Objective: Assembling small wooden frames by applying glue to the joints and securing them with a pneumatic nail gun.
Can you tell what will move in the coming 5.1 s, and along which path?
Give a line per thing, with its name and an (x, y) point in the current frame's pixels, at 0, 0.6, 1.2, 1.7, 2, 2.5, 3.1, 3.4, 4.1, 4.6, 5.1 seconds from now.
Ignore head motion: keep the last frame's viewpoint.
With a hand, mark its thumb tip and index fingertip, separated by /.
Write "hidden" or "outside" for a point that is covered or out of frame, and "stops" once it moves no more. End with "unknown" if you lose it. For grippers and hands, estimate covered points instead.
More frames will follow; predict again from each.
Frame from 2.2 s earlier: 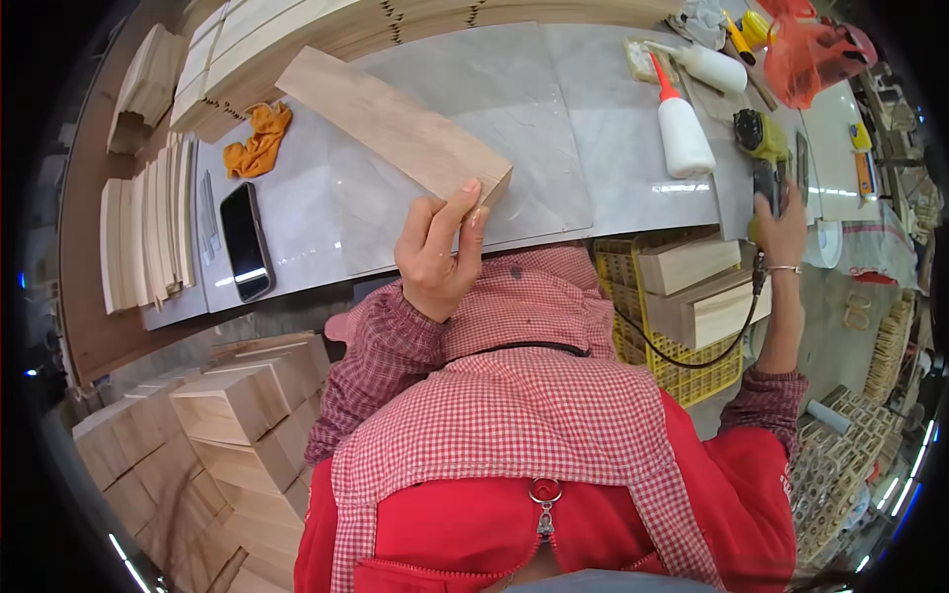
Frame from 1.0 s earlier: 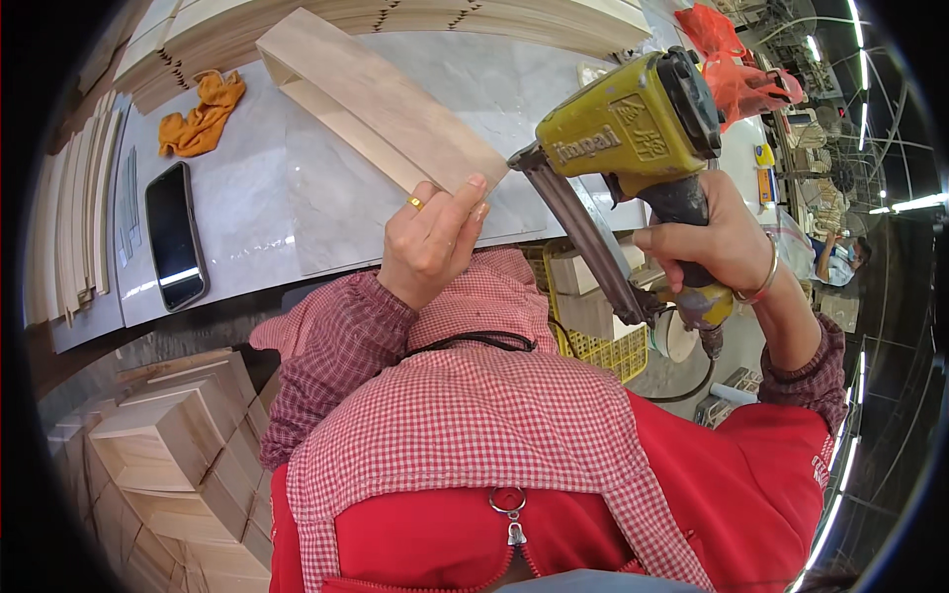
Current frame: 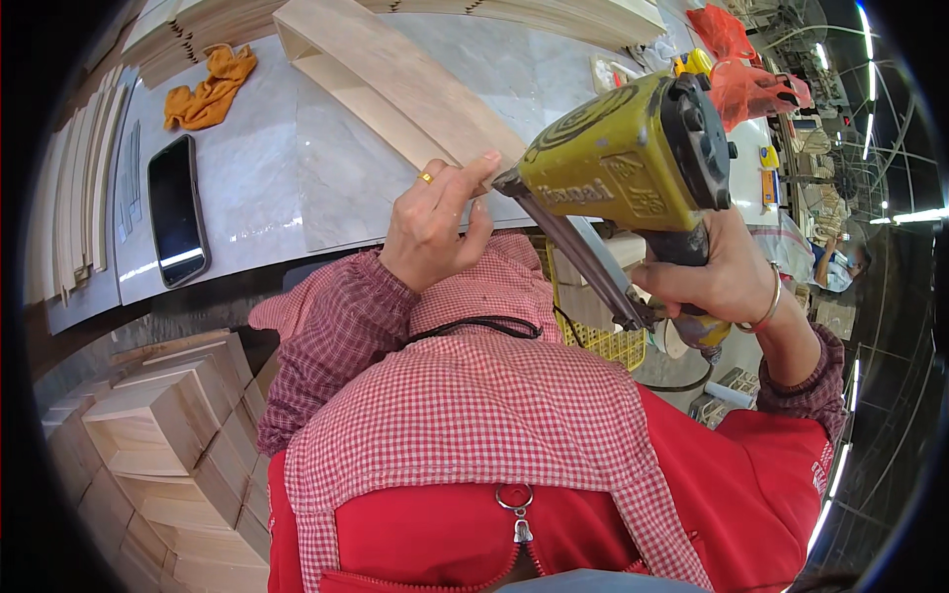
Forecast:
rectangular wooden frame: (397, 89) (396, 90) (404, 90) (416, 103) (402, 97) (397, 103) (416, 104) (429, 122) (416, 130) stops
yellow pneumatic nail gun: (641, 185) (636, 186) (717, 187) (698, 176) (686, 166) stops
white glue bottle with red nozzle: (632, 139) (632, 139) (632, 139) (632, 139) (632, 139) (632, 139) (632, 139) (632, 139) (626, 145) (665, 132) (543, 63)
left hand: (474, 202)/(495, 156) (464, 210)/(496, 157) (420, 209)/(454, 147) (434, 64)/(452, 45) (422, 62)/(429, 45) (240, 140)/(233, 117) (284, 171)/(280, 134) (272, 121)/(283, 95) (260, 141)/(268, 127) (264, 172)/(276, 162) (274, 182)/(286, 162)
right hand: (649, 277)/(640, 260) (642, 279)/(642, 263) (704, 238)/(700, 217) (694, 209)/(708, 188) (679, 198)/(701, 179) (676, 188)/(702, 176) (548, 157)/(551, 134) (594, 109)/(585, 112) (631, 147)/(642, 142) (657, 151)/(678, 130) (588, 49)/(575, 27)

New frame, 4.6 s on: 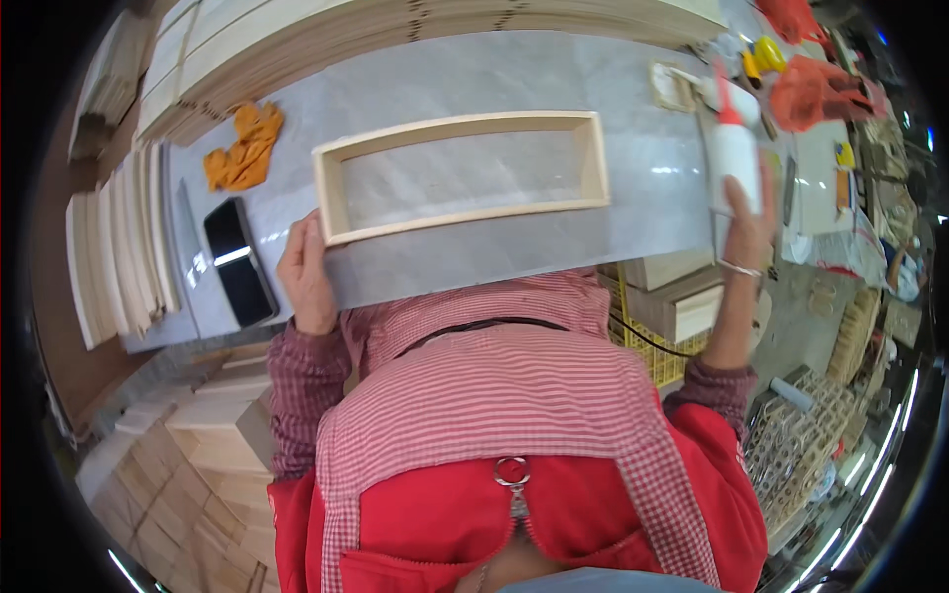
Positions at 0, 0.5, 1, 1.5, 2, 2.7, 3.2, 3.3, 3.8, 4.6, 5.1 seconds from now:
white glue bottle with red nozzle: (734, 160) (589, 110) (475, 140) (474, 137) (478, 88) (523, 67) (633, 95) (652, 103) (715, 138) (723, 210) (651, 178)
left hand: (317, 225)/(329, 209) (328, 236)/(337, 214) (339, 232)/(345, 213) (341, 233)/(345, 216) (343, 237)/(346, 219) (343, 239)/(346, 220) (334, 237)/(341, 220) (332, 238)/(339, 222) (329, 240)/(331, 223) (328, 237)/(328, 223) (338, 235)/(337, 215)
right hand: (723, 181)/(749, 153) (634, 94)/(623, 50) (495, 104)/(499, 83) (487, 103)/(496, 81) (488, 54)/(502, 41) (541, 32)/(550, 27) (659, 73)/(662, 62) (679, 82)/(681, 71) (744, 131)/(744, 119) (751, 204)/(751, 189) (688, 167)/(679, 131)

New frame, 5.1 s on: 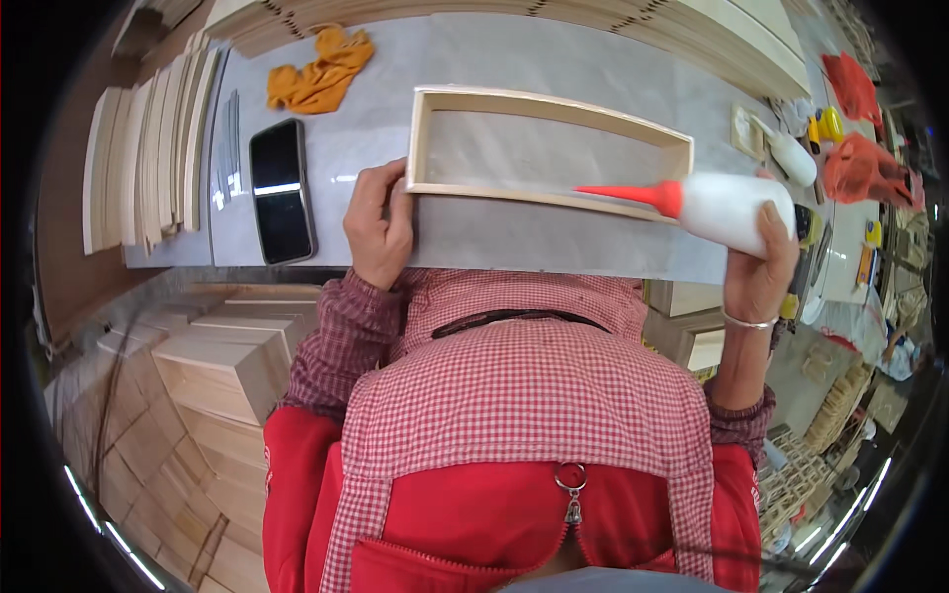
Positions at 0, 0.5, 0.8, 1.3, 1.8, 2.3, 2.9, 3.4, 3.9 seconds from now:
white glue bottle with red nozzle: (724, 208) (599, 147) (631, 159) (719, 217) (761, 265) (765, 231) (720, 177) stops
thin flat wooden panel: hidden hidden hidden hidden hidden hidden (752, 362) (721, 338) (756, 403)
left hand: (400, 187)/(404, 166) (411, 185)/(414, 162) (411, 187)/(414, 164) (402, 188)/(405, 166) (391, 188)/(390, 167) (388, 220)/(384, 199) (363, 214)/(365, 197) (358, 209)/(357, 189) (357, 214)/(357, 187)
right hand: (763, 207)/(756, 172) (616, 118)/(618, 90) (656, 134)/(658, 106) (754, 209)/(756, 181) (794, 267)/(799, 249) (799, 253)/(786, 239) (783, 319)/(795, 326) (697, 326)/(701, 347) (741, 385)/(741, 395)

